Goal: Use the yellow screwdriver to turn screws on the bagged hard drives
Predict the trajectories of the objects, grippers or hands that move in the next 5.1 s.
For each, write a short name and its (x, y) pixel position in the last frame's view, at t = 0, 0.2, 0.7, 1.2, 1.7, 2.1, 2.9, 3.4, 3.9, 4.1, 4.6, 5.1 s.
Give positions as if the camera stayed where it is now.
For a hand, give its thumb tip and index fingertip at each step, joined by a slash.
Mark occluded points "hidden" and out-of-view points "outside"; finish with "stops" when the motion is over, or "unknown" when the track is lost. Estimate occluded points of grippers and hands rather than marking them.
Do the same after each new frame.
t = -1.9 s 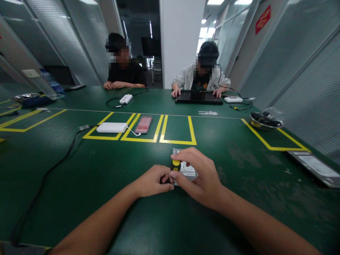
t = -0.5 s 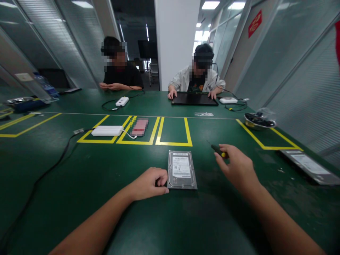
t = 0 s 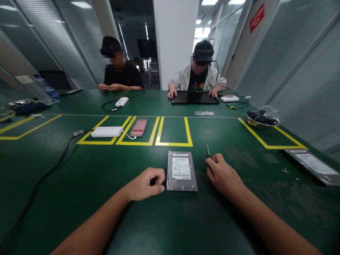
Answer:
left hand: (164, 188)/(157, 187) (165, 181)/(159, 182) (170, 165)/(167, 167) (163, 162)/(163, 166) (162, 163)/(163, 166) (163, 163)/(163, 166) (163, 163)/(164, 166) (163, 163)/(164, 166) (163, 163)/(164, 166) (163, 162)/(163, 166) (164, 160)/(165, 165) (185, 186)/(186, 183)
right hand: (210, 167)/(208, 164) (211, 168)/(209, 166) (212, 168)/(211, 164) (212, 168)/(211, 164) (224, 164)/(225, 165) unknown

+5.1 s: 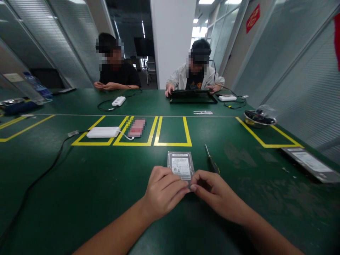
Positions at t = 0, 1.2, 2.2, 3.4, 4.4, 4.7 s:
left hand: (186, 188)/(187, 185) (179, 179)/(183, 177) (178, 179)/(180, 181) (197, 191)/(198, 192) stops
right hand: (191, 186)/(194, 191) (195, 190)/(185, 178) (199, 197)/(191, 172) (207, 185)/(195, 171) (213, 170)/(212, 164) (213, 171)/(213, 163)

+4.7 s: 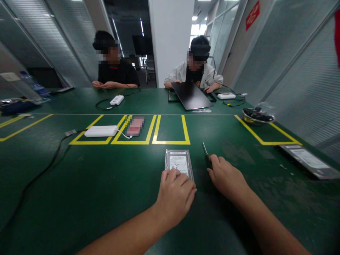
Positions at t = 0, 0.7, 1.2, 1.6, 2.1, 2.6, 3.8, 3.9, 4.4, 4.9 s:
yellow and black screwdriver: (209, 159) (213, 149) (220, 150) (219, 152) (221, 154) (221, 155) (215, 169) (215, 169) (212, 169) (206, 175)
right hand: (211, 168)/(211, 161) (213, 154)/(209, 150) (217, 154)/(218, 144) (217, 157)/(217, 147) (219, 156)/(221, 147) (219, 158)/(220, 148) (217, 167)/(224, 152) (216, 167)/(223, 152) (214, 169)/(219, 155) (207, 181)/(206, 167)

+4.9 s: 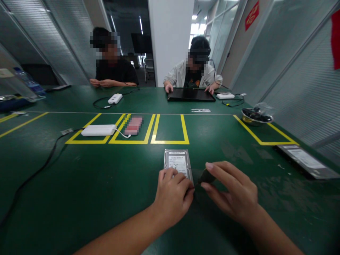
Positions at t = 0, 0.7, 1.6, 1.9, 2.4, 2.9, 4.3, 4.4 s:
yellow and black screwdriver: (207, 177) (200, 177) (202, 177) (203, 177) (204, 178) stops
right hand: (207, 182)/(206, 168) (207, 184)/(199, 168) (208, 182)/(204, 171) (205, 183)/(204, 171) (205, 183)/(206, 171) (206, 181)/(205, 170) (208, 182)/(208, 170) (206, 183)/(209, 171)

